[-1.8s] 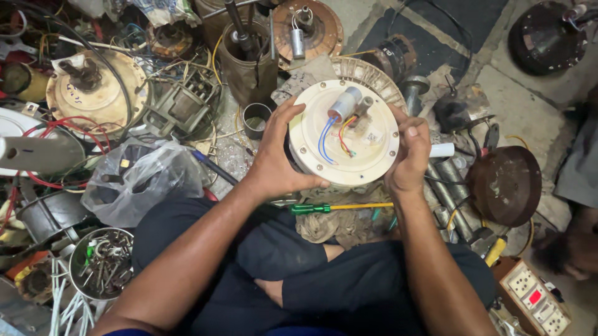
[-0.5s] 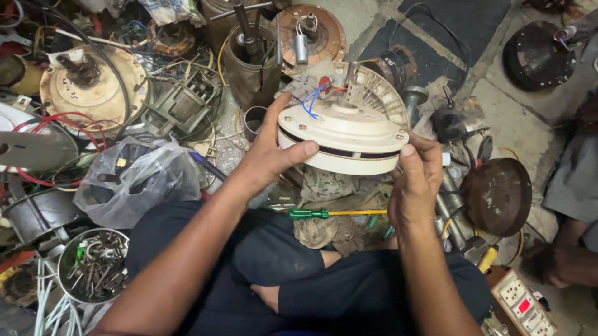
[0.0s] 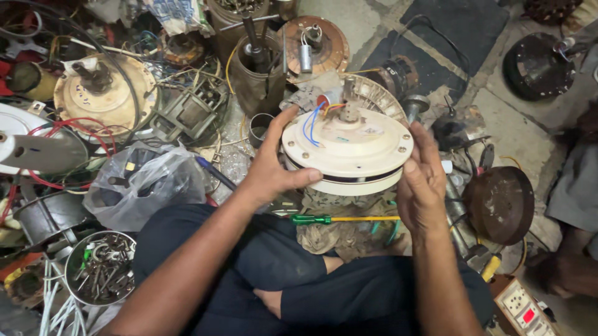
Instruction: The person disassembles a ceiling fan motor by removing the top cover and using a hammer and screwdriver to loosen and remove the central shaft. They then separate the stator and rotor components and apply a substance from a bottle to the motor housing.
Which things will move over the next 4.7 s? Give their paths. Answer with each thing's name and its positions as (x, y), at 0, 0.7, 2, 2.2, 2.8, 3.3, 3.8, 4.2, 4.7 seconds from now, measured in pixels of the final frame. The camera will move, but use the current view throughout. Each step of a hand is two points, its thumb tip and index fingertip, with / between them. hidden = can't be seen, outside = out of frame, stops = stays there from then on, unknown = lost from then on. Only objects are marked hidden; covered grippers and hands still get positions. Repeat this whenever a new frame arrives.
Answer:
cream fan motor cover with stator and capacitor: (348, 138) (335, 124) (452, 203) (421, 218) (413, 213) (413, 208) (407, 202) (397, 200) (395, 197)
motor housing with purple rotor ring: (346, 177) (330, 178) (307, 137) (308, 133) (307, 136) (319, 144) (310, 142) (295, 121) (292, 127)
left hand: (316, 173)/(294, 108) (311, 144)/(294, 113) (274, 135)/(262, 107) (273, 133)/(263, 108) (279, 126)/(261, 102) (304, 143)/(278, 110) (307, 176)/(294, 151) (241, 124)/(260, 130) (245, 125)/(257, 130)
right hand: (408, 162)/(412, 124) (367, 141)/(380, 112) (518, 220)/(495, 218) (482, 228)/(464, 223) (473, 215)/(455, 211) (474, 209)/(454, 207) (469, 202)/(450, 198) (457, 200)/(438, 199) (445, 198)/(429, 198)

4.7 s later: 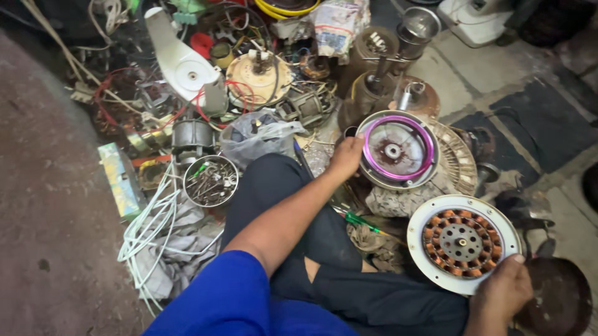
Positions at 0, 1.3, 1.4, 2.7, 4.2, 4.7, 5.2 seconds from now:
cream fan motor cover with stator and capacitor: (463, 244) (527, 252) (520, 247) (450, 185) (432, 173) (438, 175) (434, 178)
motor housing with purple rotor ring: (396, 150) (376, 271) stops
left hand: (360, 136)/(363, 146) (398, 229)/(396, 214) (407, 227)/(409, 201) (450, 187)/(458, 142) (436, 160)/(442, 134) (425, 157)/(429, 148) (412, 166)/(413, 163)
right hand: (516, 258)/(498, 255) (597, 295)/(581, 276) (593, 285)/(572, 269) (489, 193)/(479, 186) (476, 182)/(451, 181) (475, 166)/(468, 167) (453, 156)/(469, 153)

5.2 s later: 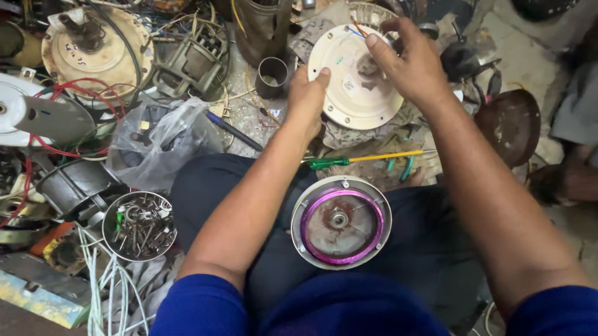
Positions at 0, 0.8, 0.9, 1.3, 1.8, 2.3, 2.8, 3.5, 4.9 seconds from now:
cream fan motor cover with stator and capacitor: (357, 77) (391, 81) (388, 81) (368, 77) (363, 70) (365, 72) (366, 73) (361, 73) (357, 72)
long yellow screwdriver with green handle: (368, 158) (374, 159) (371, 162) (409, 143) (498, 217) (454, 188) (430, 165) (429, 163) (439, 154)
left hand: (327, 70)/(326, 63) (364, 78)/(372, 40) (368, 85)/(384, 40) (367, 73)/(370, 38) (364, 65)/(361, 34) (368, 67)/(366, 38) (373, 68)/(363, 44) (366, 69)/(358, 46) (416, 138)/(417, 131)
right hand: (370, 43)/(386, 26) (376, 168)/(366, 150) (374, 168)/(365, 149) (410, 154)/(412, 146) (482, 225)/(468, 190) (445, 203)/(442, 175) (429, 184)/(422, 160) (432, 177)/(419, 158) (432, 159)/(439, 156)

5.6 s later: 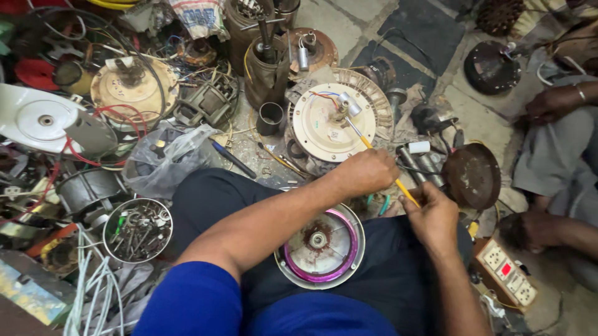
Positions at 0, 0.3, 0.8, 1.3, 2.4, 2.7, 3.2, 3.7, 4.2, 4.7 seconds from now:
long yellow screwdriver with green handle: (405, 190) (402, 187) (401, 187) (401, 185) (399, 188) (401, 189) (399, 186) (398, 185) (399, 183) (402, 175)
right hand: (403, 197)/(413, 195) (409, 192)/(408, 194) (401, 191)/(403, 192) (405, 192)/(406, 191) (400, 192)/(402, 191) (396, 193)/(405, 190) (395, 192)/(402, 191) (399, 191)/(402, 189) (402, 190)/(403, 190) (404, 181)/(409, 178)

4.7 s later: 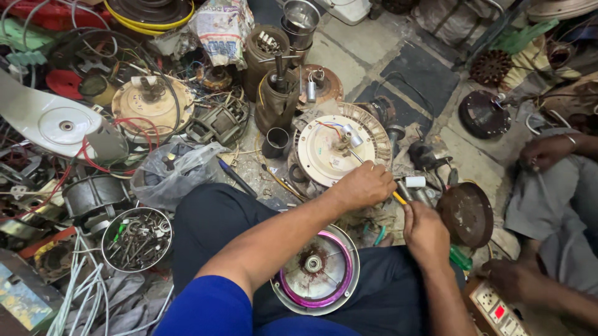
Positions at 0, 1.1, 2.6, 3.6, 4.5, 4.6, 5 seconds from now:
long yellow screwdriver with green handle: (402, 201) (401, 212) (388, 204) (426, 249) (411, 293) stops
left hand: (385, 191)/(384, 187) (350, 151)/(351, 149) (349, 144)/(353, 146) (263, 182)/(264, 177) (349, 152)/(343, 137) stops
right hand: (404, 207)/(409, 204) (392, 207)/(401, 203) (381, 201)/(386, 192) (420, 247)/(428, 240) (389, 202)/(395, 191) (376, 162)/(383, 147) (366, 135)/(364, 133)

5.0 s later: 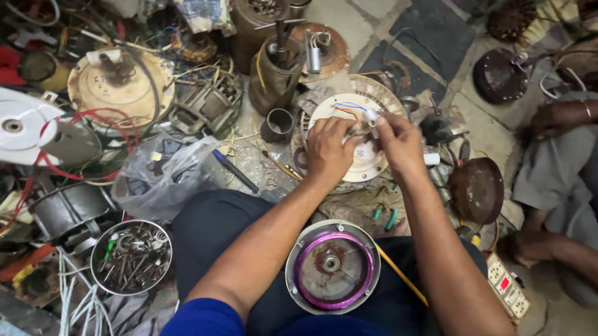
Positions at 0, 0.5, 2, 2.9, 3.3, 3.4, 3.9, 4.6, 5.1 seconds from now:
cream fan motor cover with stator and capacitor: (351, 136) (353, 134) (362, 132) (383, 130) (383, 130) (382, 128) (376, 126) (340, 130) (334, 130)
steel hammer with pipe handle: (409, 108) (409, 108) (409, 108) (409, 108) (409, 108) (409, 108) (409, 108) (409, 142) (424, 132)
left hand: (359, 139)/(354, 125) (365, 141)/(361, 126) (362, 127)/(358, 104) (384, 146)/(380, 108) (382, 144)/(378, 108) (380, 145)/(377, 108) (374, 143)/(366, 102) (338, 129)/(323, 97) (334, 128)/(319, 96)
right hand: (378, 120)/(374, 116) (392, 104)/(378, 109) (407, 116)/(392, 135) (415, 129)/(400, 143) (414, 130)/(402, 149) (414, 129)/(403, 147) (427, 130)/(407, 142) (396, 165)/(405, 155) (419, 160)/(420, 154)

